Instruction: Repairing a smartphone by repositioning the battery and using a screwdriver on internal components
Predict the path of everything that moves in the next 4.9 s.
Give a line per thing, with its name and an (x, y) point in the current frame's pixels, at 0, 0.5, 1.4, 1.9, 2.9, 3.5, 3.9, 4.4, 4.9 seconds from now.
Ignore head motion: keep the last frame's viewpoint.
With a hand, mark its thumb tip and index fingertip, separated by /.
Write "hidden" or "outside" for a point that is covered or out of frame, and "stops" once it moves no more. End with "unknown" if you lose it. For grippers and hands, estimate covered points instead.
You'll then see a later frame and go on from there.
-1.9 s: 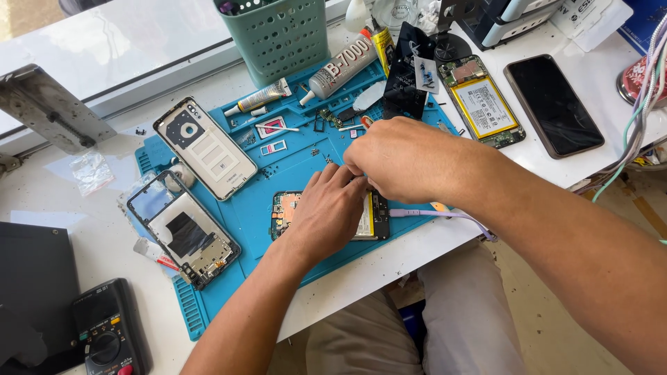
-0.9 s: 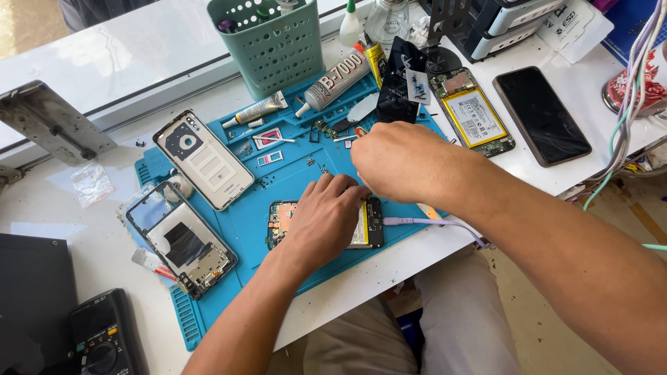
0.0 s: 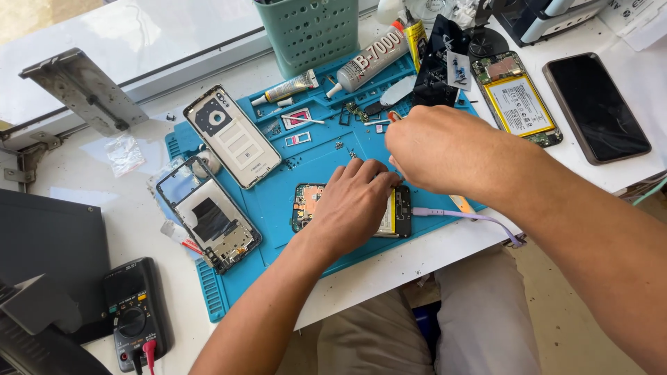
silver precision screwdriver with red cap: hidden hidden (409, 173) hidden hidden hidden hidden (407, 184) (436, 173)
left hand: (381, 196)/(394, 187) (384, 193)/(394, 186) (381, 194)/(394, 183) (381, 194)/(395, 185) (400, 189)/(397, 184) (402, 187)/(396, 187) (402, 188)/(399, 186) (404, 190)/(399, 187) (404, 182)/(397, 183)
right hand: (406, 153)/(411, 159) (401, 140)/(418, 155) (406, 146)/(422, 162) (401, 151)/(418, 170) (407, 159)/(407, 171) (413, 160)/(417, 171) (409, 175)/(409, 175) (421, 177)/(414, 172) (423, 170)/(421, 170)

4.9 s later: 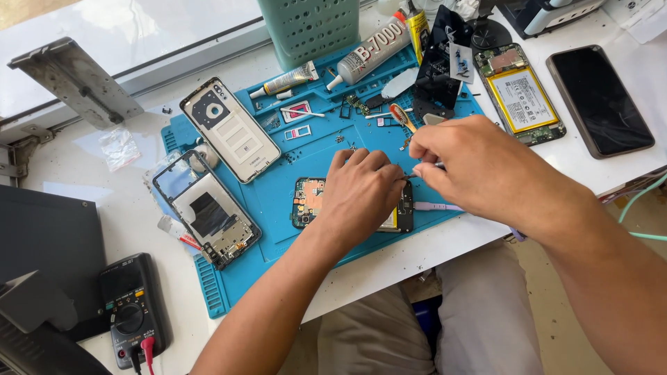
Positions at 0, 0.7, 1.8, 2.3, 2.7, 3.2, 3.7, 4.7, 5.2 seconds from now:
silver precision screwdriver with red cap: (437, 168) (515, 192) (459, 189) hidden hidden hidden hidden hidden hidden
left hand: (404, 177)/(396, 178) (343, 127)/(336, 136) (388, 168)/(387, 163) (391, 182)/(385, 186) (392, 197)/(377, 207) (402, 198)/(392, 198) (402, 198)/(405, 191) (408, 196)/(399, 193) (399, 197)/(392, 194)
right hand: (424, 165)/(422, 165) (491, 183)/(493, 169) (439, 190)/(437, 185) (401, 175)/(402, 170) (385, 154)/(385, 160) (391, 175)/(385, 176) (403, 169)/(397, 181) (407, 151)/(405, 157) (410, 167)/(396, 166)

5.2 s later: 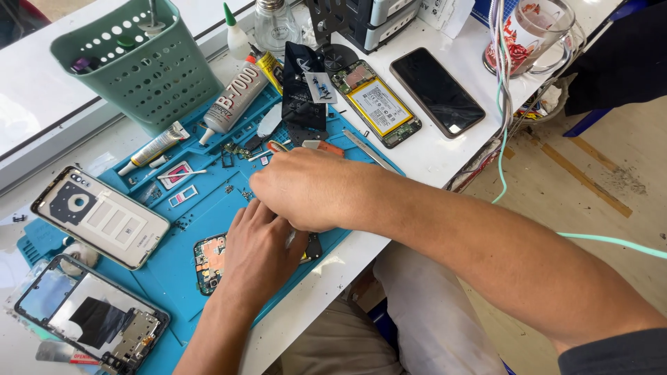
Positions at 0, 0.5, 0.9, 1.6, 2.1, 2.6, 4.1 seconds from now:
silver precision screwdriver with red cap: hidden hidden hidden hidden (305, 214) (313, 210) (313, 195)
left hand: (302, 226)/(296, 224) (305, 226)/(297, 226) (289, 236)/(296, 221) (290, 234)/(297, 219) (293, 234)/(296, 219) (299, 227)/(300, 219) (298, 222)/(296, 227)
right hand: (291, 201)/(281, 202) (297, 194)/(301, 198) (306, 208)/(301, 201) (308, 213)/(288, 198) (298, 192)/(329, 198) (311, 218)/(298, 203) (304, 207)/(321, 166)

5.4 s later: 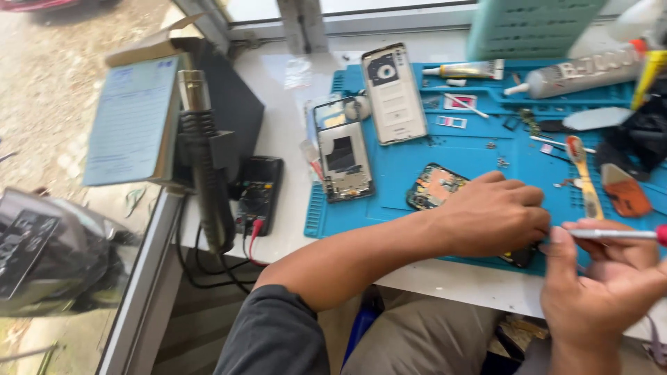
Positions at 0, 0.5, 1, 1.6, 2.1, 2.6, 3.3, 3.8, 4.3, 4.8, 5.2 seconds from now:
silver precision screwdriver with red cap: (613, 234) (604, 239) (605, 241) (607, 243) (613, 243) (639, 248) (642, 249) (615, 247) (612, 246) (632, 211) (612, 213)
left hand: (542, 234)/(534, 230) (546, 235)/(531, 230) (545, 237)/(530, 230) (545, 231)/(524, 230) (547, 232)/(527, 233) (547, 238)/(533, 234) (544, 235)/(530, 233) (546, 239)/(541, 232) (543, 237)/(538, 236) (538, 258)/(532, 229) (545, 274)/(535, 227)
right hand: (561, 224)/(632, 230) (567, 223)/(591, 227) (573, 227)/(600, 226) (591, 233)/(617, 231) (593, 236)/(617, 229) (601, 238)/outside (604, 239)/outside (607, 241)/(622, 232) (603, 240)/(620, 231) (627, 207)/outside (617, 204)/outside

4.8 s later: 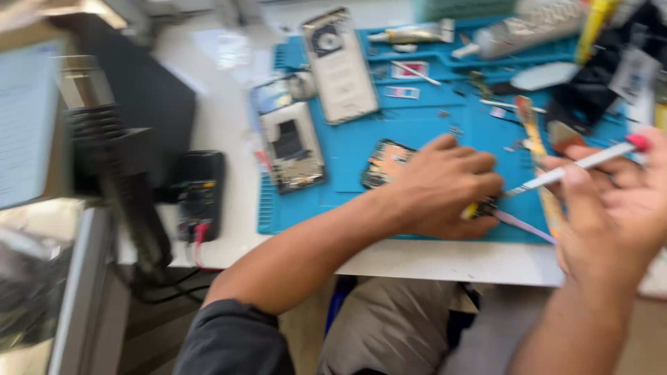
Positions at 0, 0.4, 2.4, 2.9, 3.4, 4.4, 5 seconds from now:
silver precision screwdriver with red cap: (578, 167) (561, 171) (545, 188) hidden hidden (542, 198) (539, 198)
left hand: (495, 224)/(487, 196) (502, 239)/(490, 194) (493, 182)/(475, 184) (506, 202)/(499, 195) (509, 211)/(500, 194) (505, 214)/(486, 197) (505, 215)/(488, 197)
right hand: (574, 164)/(612, 139) (565, 161)/(616, 129) (573, 182)/(556, 171) unknown

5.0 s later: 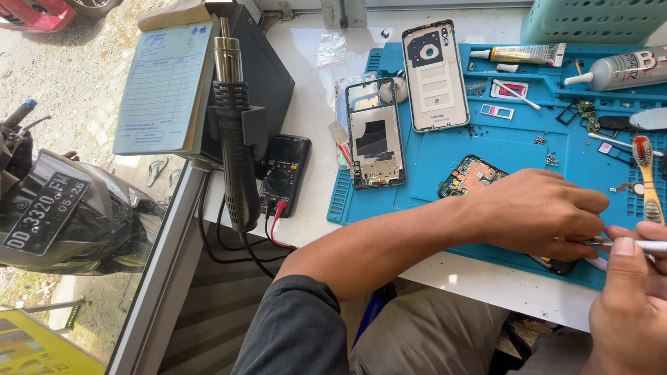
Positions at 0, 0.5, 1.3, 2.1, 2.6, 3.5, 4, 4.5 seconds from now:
silver precision screwdriver with red cap: (641, 246) (644, 247) (640, 244) (665, 246) outside outside outside outside
left hand: (594, 256)/(576, 234) (596, 257)/(579, 236) (596, 257)/(585, 236) (597, 254)/(581, 237) (600, 256)/(573, 236) (601, 256)/(579, 234) (586, 214)/(574, 211) (585, 214)/(570, 211)
right hand: (630, 238)/(645, 224) (629, 238)/(643, 226) (625, 237)/(639, 224) (624, 235)/(661, 234) (630, 243)/outside (633, 240)/outside (663, 252)/outside (651, 243)/outside

